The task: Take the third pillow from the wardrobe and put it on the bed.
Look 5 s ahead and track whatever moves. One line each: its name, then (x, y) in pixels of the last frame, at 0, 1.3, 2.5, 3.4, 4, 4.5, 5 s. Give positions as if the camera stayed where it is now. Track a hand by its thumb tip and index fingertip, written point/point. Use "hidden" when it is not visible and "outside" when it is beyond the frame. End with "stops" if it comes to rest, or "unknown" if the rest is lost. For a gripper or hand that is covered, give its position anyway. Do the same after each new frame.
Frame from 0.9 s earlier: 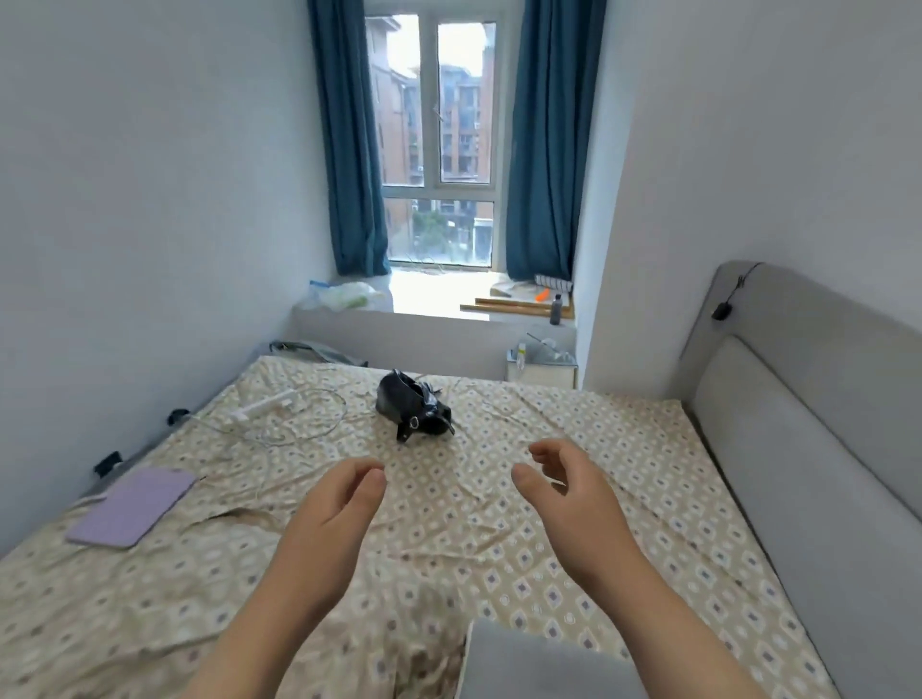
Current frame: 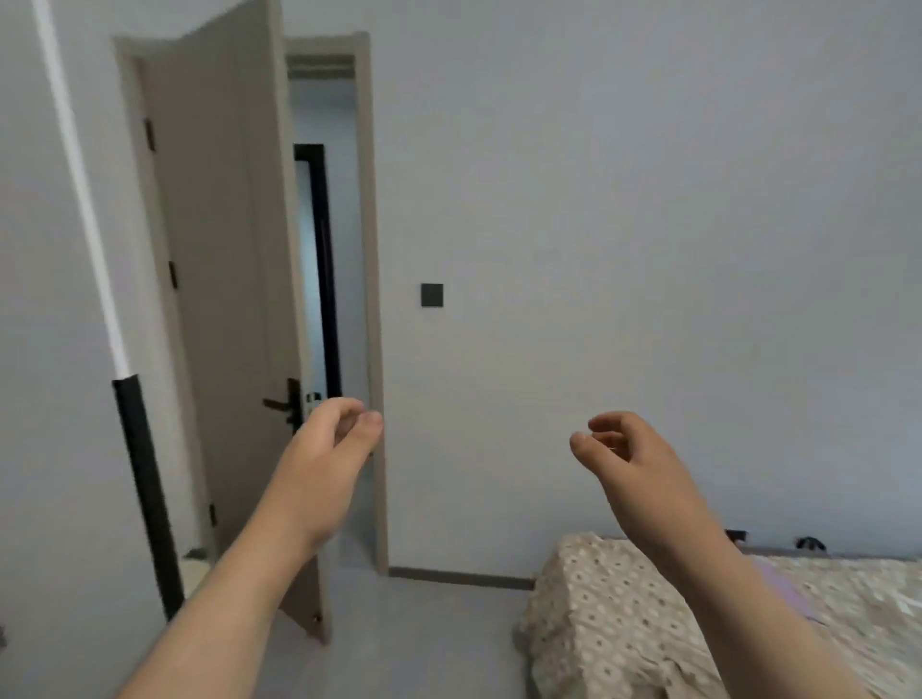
left hand: (373, 409)/(375, 400) outside unknown
right hand: (574, 431)/(584, 420) outside outside outside outside unknown

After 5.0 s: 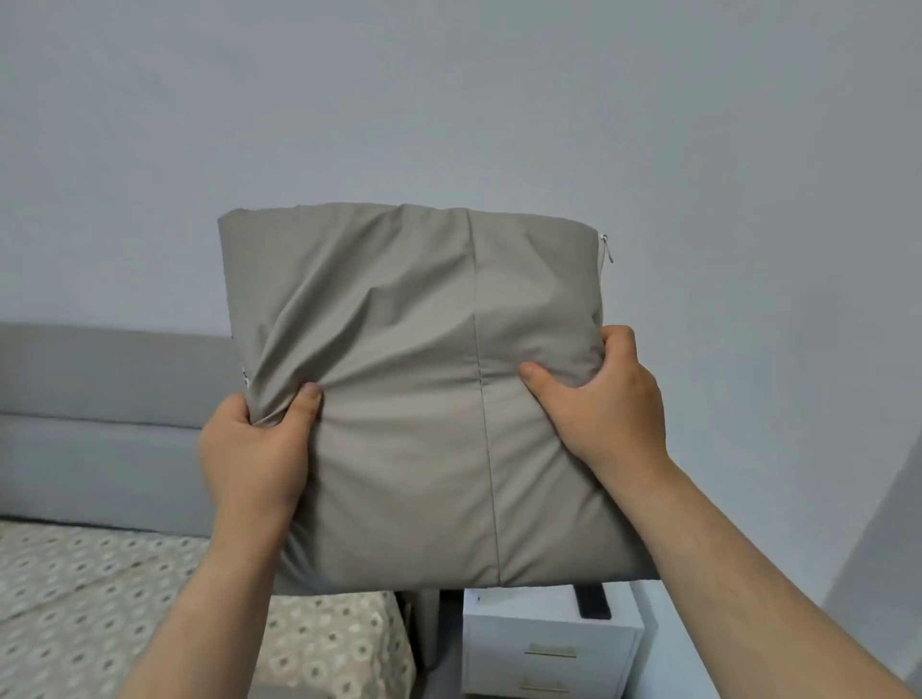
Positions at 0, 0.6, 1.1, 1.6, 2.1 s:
gray square pillow with houndstooth trim: (429, 399) (193, 489) (153, 669) outside outside
left hand: (309, 383)/(286, 411) (55, 519)/(30, 555) outside outside outside
right hand: (523, 364)/(585, 344) (253, 419)/(287, 393) (177, 601)/(205, 568) outside/(171, 690) outside/(182, 674)

